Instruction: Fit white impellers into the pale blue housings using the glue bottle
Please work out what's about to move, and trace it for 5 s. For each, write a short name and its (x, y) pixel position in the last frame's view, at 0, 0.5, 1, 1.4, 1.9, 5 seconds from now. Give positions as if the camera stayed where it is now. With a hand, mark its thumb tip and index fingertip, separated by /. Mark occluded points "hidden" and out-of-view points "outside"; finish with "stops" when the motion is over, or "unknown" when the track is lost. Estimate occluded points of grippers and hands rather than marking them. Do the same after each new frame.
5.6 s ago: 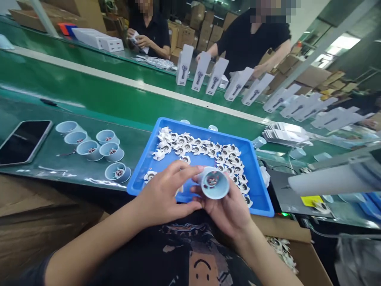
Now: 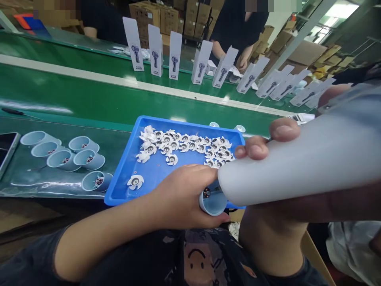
white glue bottle with green cap: (310, 159) (277, 164) (240, 171) (240, 171) (240, 171) hidden
pale blue housing: (213, 199) (190, 183) (107, 155) (95, 160) (118, 159) hidden
pale blue housing: (96, 182) (96, 182) (96, 182) (96, 182) (96, 182) (125, 172)
left hand: (226, 217)/(224, 190) (195, 202)/(201, 168) (129, 160)/(124, 142) (129, 165)/(122, 146) (144, 168)/(133, 146) (130, 183)/(126, 148)

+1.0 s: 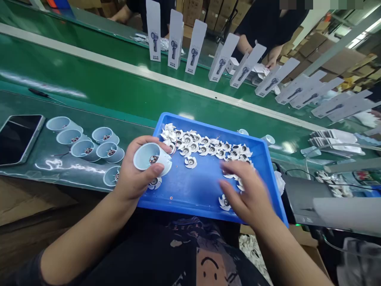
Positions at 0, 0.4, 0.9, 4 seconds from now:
pale blue housing: (151, 160) (135, 163) (154, 162) hidden
pale blue housing: (113, 176) (113, 176) (113, 176) (159, 177)
left hand: (166, 165)/(157, 142) (165, 170)/(154, 146) (176, 173)/(164, 146) (163, 189)/(167, 152)
right hand: (203, 170)/(204, 159) (197, 171)/(196, 166) (183, 162)/(187, 159) unknown

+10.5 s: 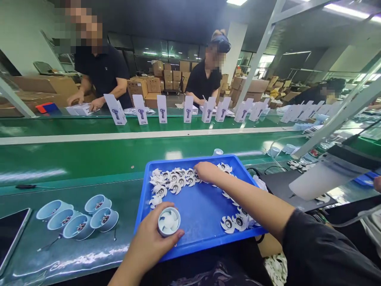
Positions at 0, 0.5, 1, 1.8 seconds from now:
pale blue housing: (169, 222) (169, 219) (166, 218) (181, 145)
white impeller: hidden (201, 175) (205, 216) (215, 213)
left hand: (178, 228)/(172, 208) (177, 224)/(171, 207) (179, 222)/(169, 205) (178, 149)/(179, 136)
right hand: (193, 176)/(194, 171) (198, 179)/(199, 174) (209, 222)/(203, 218) (216, 216)/(214, 208)

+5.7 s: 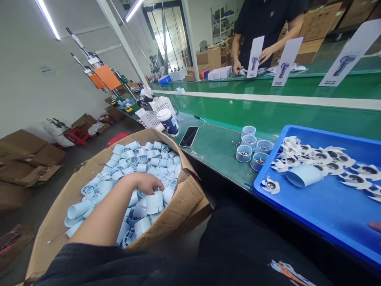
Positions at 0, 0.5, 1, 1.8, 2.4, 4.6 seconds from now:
pale blue housing: (304, 176) (304, 176) (336, 196) (241, 166) (244, 164) (244, 164)
bunch of pale blue housings: (155, 202) (181, 166) (204, 135) (219, 141) stops

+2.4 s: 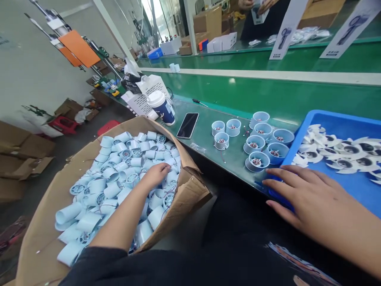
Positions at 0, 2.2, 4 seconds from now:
left hand: (166, 170)/(169, 170) (140, 195)/(143, 196) unknown

